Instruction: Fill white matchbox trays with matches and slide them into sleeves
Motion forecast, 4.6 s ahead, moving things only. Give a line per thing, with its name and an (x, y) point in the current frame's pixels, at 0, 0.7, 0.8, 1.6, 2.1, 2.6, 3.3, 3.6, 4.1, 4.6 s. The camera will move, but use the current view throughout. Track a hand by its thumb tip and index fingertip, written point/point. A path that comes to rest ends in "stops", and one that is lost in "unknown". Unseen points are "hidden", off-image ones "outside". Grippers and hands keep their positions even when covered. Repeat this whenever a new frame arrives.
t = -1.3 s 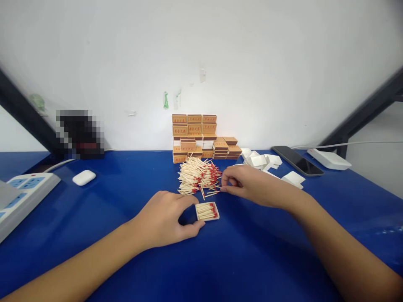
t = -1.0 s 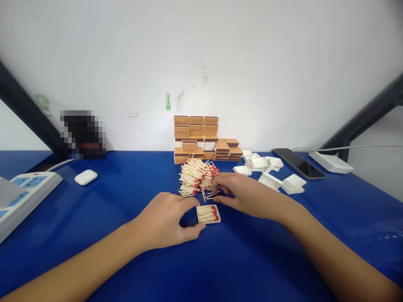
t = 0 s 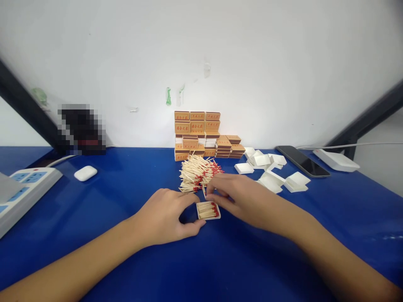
white tray filled with matches: (208, 211) (212, 220) (212, 222) (209, 212) stops
few red-tipped matches: hidden (206, 194) (207, 197) (210, 206) (213, 208) (209, 209) (222, 195) (222, 196) (218, 194) (208, 209)
left hand: (200, 221)/(198, 210) (203, 231)/(201, 218) (203, 231)/(201, 218) (201, 222)/(196, 212) (202, 223)/(198, 211) (200, 223)/(195, 215) (202, 223)/(200, 212) (202, 224)/(199, 211) (201, 222)/(198, 211) (201, 222)/(194, 214)
right hand: (211, 197)/(218, 204) (213, 191)/(204, 195) (212, 192)/(207, 197) (211, 205)/(217, 211) (212, 202)/(224, 207) (207, 207)/(215, 212) (225, 195)/(223, 194) (225, 193)/(229, 197) (220, 193)/(227, 200) (207, 209)/(214, 213)

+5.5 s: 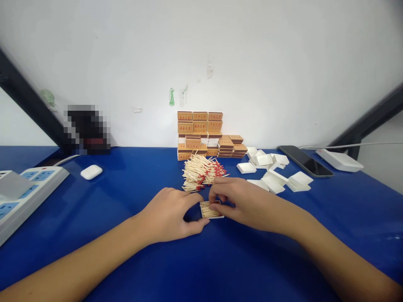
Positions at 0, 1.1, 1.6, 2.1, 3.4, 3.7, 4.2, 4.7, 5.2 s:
few red-tipped matches: (212, 207) (213, 208) (207, 212) (212, 209) (231, 196) (231, 194) (231, 197) (227, 199) (222, 189)
right hand: (215, 204)/(217, 208) (220, 208)/(224, 210) (215, 205)/(221, 207) (213, 205)/(219, 210) (241, 195)/(243, 198) (241, 190)/(243, 196) (242, 189)/(245, 194) (230, 196)/(233, 198) (226, 186)/(226, 188)

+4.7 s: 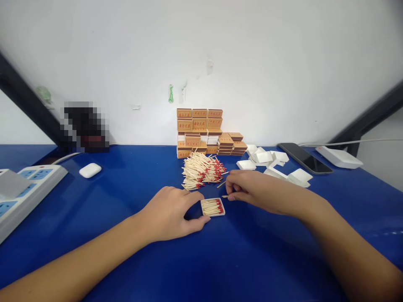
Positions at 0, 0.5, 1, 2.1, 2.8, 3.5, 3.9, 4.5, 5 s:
white tray filled with matches: (213, 207) (213, 207) (213, 207) (212, 208) (225, 233) (225, 233) (224, 231) (223, 227) (211, 204)
few red-tipped matches: (227, 196) (221, 187) (222, 188) (210, 203) hidden hidden hidden hidden hidden
few red-tipped matches: hidden hidden hidden hidden (188, 191) (189, 191) (189, 192) (195, 195) (211, 197)
left hand: (206, 217)/(202, 207) (207, 217)/(201, 207) (207, 217)/(202, 207) (206, 217)/(200, 208) (217, 246)/(210, 230) (216, 246)/(205, 231) (214, 244)/(207, 229) (214, 240)/(208, 225) (207, 214)/(202, 204)
right hand: (230, 194)/(233, 196) (226, 184)/(226, 186) (226, 185)/(230, 189) (212, 196)/(216, 204) (186, 194)/(187, 189) (189, 193)/(190, 190) (190, 192)/(194, 194) (197, 193)/(202, 197) (220, 192)/(225, 199)

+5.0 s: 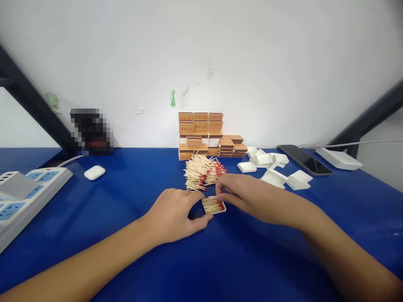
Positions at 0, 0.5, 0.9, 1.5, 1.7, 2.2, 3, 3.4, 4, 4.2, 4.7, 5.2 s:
right hand: (222, 194)/(227, 201) (217, 198)/(222, 205) (219, 200)/(222, 206) (214, 200)/(218, 205) (213, 205)/(217, 209) (214, 204)/(217, 209) (214, 203)/(220, 210) (220, 202)/(223, 209) (223, 200)/(226, 204) (224, 202)/(227, 207) (247, 167)/(247, 165) (244, 167)/(242, 168)

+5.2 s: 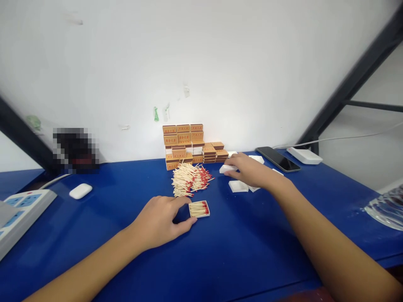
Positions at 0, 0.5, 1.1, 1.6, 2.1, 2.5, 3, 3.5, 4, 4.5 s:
white tray filled with matches: (199, 209) (199, 209) (198, 209) (199, 209) (199, 209) (200, 211) (202, 181) stops
orange matchbox sleeve: (217, 144) (217, 144) (216, 144) (209, 151) (188, 187) (181, 178) (182, 180) (180, 180) (179, 181) (181, 183)
empty white matchbox tray: (227, 169) (224, 178) stops
left hand: (194, 218)/(192, 205) (194, 218)/(192, 207) (195, 219)/(193, 206) (187, 202)/(185, 186) (184, 198)/(184, 176) (179, 188)/(177, 175) (179, 188)/(178, 174) (178, 189)/(178, 174) stops
right hand: (225, 171)/(225, 171) (224, 170)/(229, 169) (210, 148)/(220, 156) (209, 157)/(214, 151) (196, 200)/(197, 185) (210, 225)/(206, 206) (208, 189)/(206, 177) (208, 188)/(204, 175) stops

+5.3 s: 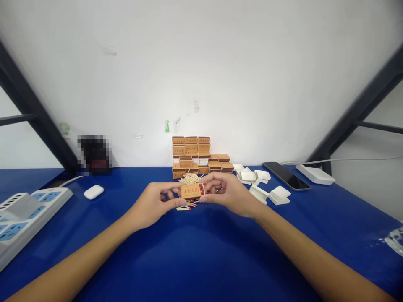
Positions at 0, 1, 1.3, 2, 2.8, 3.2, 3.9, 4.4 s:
orange matchbox sleeve: (191, 191) (158, 168) (167, 164) stops
empty white matchbox tray: (243, 205) (243, 205) (243, 205) (243, 205) (238, 216) (203, 223) stops
left hand: (187, 200)/(188, 186) (159, 173)/(158, 168) (168, 167)/(168, 164) (166, 179)/(162, 180) (192, 219)/(190, 215) (196, 239)/(191, 211) (200, 234)/(196, 212) (200, 233)/(196, 212)
right hand: (199, 199)/(199, 186) (212, 178)/(208, 175) (215, 176)/(212, 177) (241, 173)/(245, 176) (244, 223)/(242, 214) (202, 204)/(206, 206) (190, 195)/(192, 189) (190, 193)/(199, 193)

